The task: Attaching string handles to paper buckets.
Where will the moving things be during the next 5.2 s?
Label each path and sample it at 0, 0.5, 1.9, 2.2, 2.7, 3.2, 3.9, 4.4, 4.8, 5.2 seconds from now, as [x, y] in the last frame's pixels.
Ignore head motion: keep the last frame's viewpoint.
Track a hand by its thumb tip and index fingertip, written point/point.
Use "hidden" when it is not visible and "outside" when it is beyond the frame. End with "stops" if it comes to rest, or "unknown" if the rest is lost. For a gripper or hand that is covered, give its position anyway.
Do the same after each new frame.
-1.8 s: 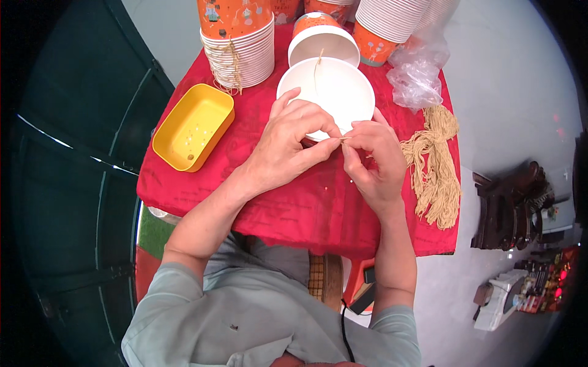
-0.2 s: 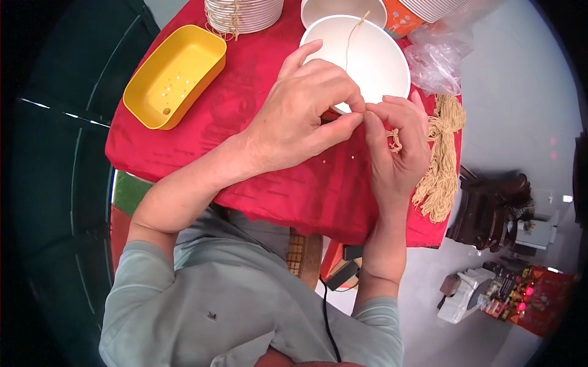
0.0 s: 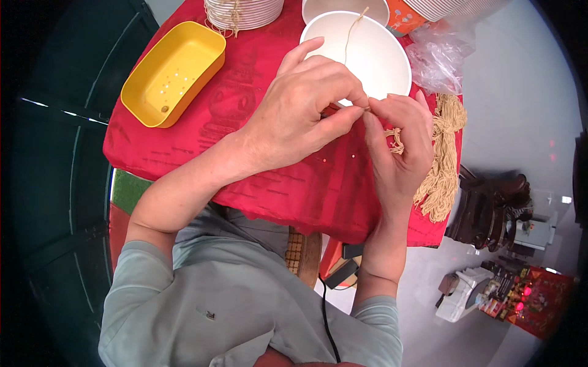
orange paper bucket with white inside: [356, 61] [362, 64] [366, 67] [366, 69] [368, 67] [374, 85] [370, 105] [352, 101] [349, 97] [351, 111]
tan string handle: [346, 48] [353, 53] [362, 61] [364, 62] [368, 51] [387, 73] [338, 102] [331, 45] [357, 42] [314, 105]
left hand: [352, 111]/[354, 106] [353, 113]/[353, 106] [350, 106]/[361, 99] [348, 107]/[355, 99] [341, 107]/[353, 100] [348, 125]/[346, 122] [333, 66]/[355, 74] [307, 39]/[321, 34] [322, 47]/[335, 38] [322, 79]/[350, 49]
right hand: [367, 114]/[373, 105] [370, 115]/[377, 108] [368, 113]/[371, 109] [373, 111]/[379, 113] [383, 105]/[390, 107] [375, 120]/[385, 120] [385, 120]/[411, 81] [366, 124]/[366, 104] [356, 115]/[378, 83] [372, 117]/[389, 88]

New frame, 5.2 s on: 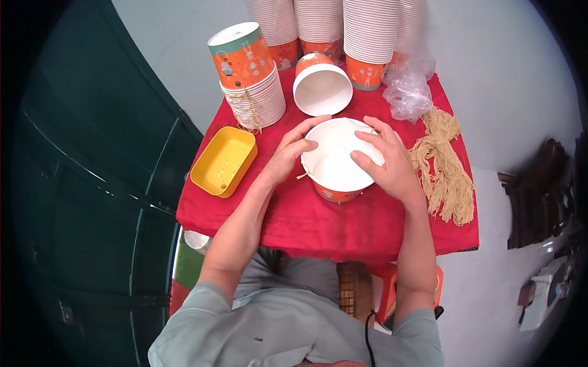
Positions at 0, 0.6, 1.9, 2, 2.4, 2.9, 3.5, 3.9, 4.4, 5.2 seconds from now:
orange paper bucket with white inside: [341, 159] [341, 163] [279, 133] [274, 136] [255, 151] [218, 33] [216, 32] [224, 48] [227, 56] [233, 68]
tan string handle: [317, 163] [304, 175] hidden hidden hidden hidden hidden hidden hidden hidden
left hand: [314, 145]/[328, 118] [310, 134]/[325, 130] [261, 133]/[267, 133] [254, 126]/[263, 127] [242, 106]/[253, 111] [187, 43]/[208, 38] [206, 53]/[210, 44] [217, 63]/[221, 57] [219, 68]/[225, 64] [220, 74]/[226, 72]
right hand: [351, 156]/[362, 132] [367, 131]/[363, 133] [318, 187]/[357, 111] [316, 189]/[348, 128] [294, 196]/[277, 169] [239, 58]/outside [191, 19]/outside [197, 34]/[219, 24] [203, 42]/[223, 35] [205, 53]/[228, 42]

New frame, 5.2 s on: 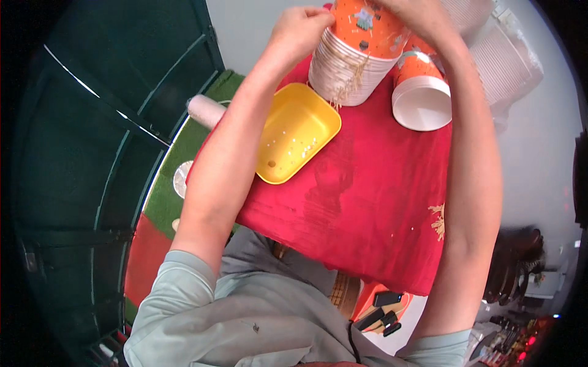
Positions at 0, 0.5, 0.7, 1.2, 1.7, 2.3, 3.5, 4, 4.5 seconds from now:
orange paper bucket with white inside: [369, 23] [388, 19] stops
orange paper bucket with white inside: [424, 104] [424, 104] [424, 104] [413, 96] [417, 100] [414, 108] [428, 133] [418, 125] [400, 132]
short stack of orange paper buckets: [418, 70] [418, 70] [418, 70] [418, 70] [418, 70] [426, 74] hidden hidden [427, 93]
left hand: [331, 14]/[333, 14] [333, 14]/[324, 6] [373, 13]/outside [396, 104]/[384, 74] [397, 101]/[392, 88] [397, 101]/[392, 96] [427, 92]/[441, 83] [412, 80]/[419, 72] [406, 96]/[406, 94]
right hand: outside [454, 52]/[456, 45] [446, 121]/[460, 107] [425, 128]/[437, 114] [427, 128]/[438, 118] [431, 128]/[437, 131] [468, 142]/[468, 125] [462, 136]/[466, 123] [445, 134]/[441, 128]

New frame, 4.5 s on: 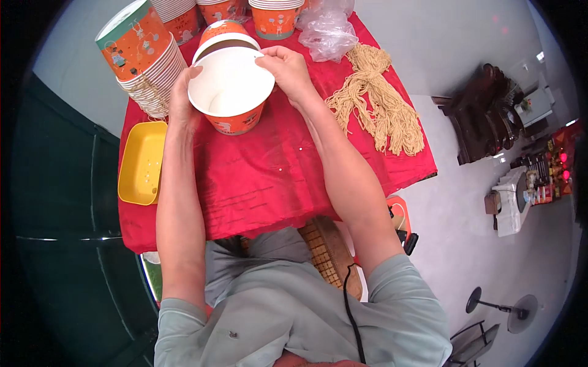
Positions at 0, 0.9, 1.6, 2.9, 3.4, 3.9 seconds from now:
orange paper bucket with white inside: [231, 90] [250, 100] [234, 103] stops
tan string handle: hidden hidden [321, 118] [268, 127] [267, 131] [263, 137]
left hand: [197, 66]/[207, 62] [201, 62]/[219, 65] [265, 85]/[260, 39] [236, 173]/[243, 172] [229, 175]/[233, 176] [230, 175]/[231, 180]
right hand: [257, 56]/[256, 54] [348, 78]/[357, 80] [338, 98]/[340, 101] [297, 86]/[303, 92] [302, 90]/[310, 95] [308, 89]/[314, 92]

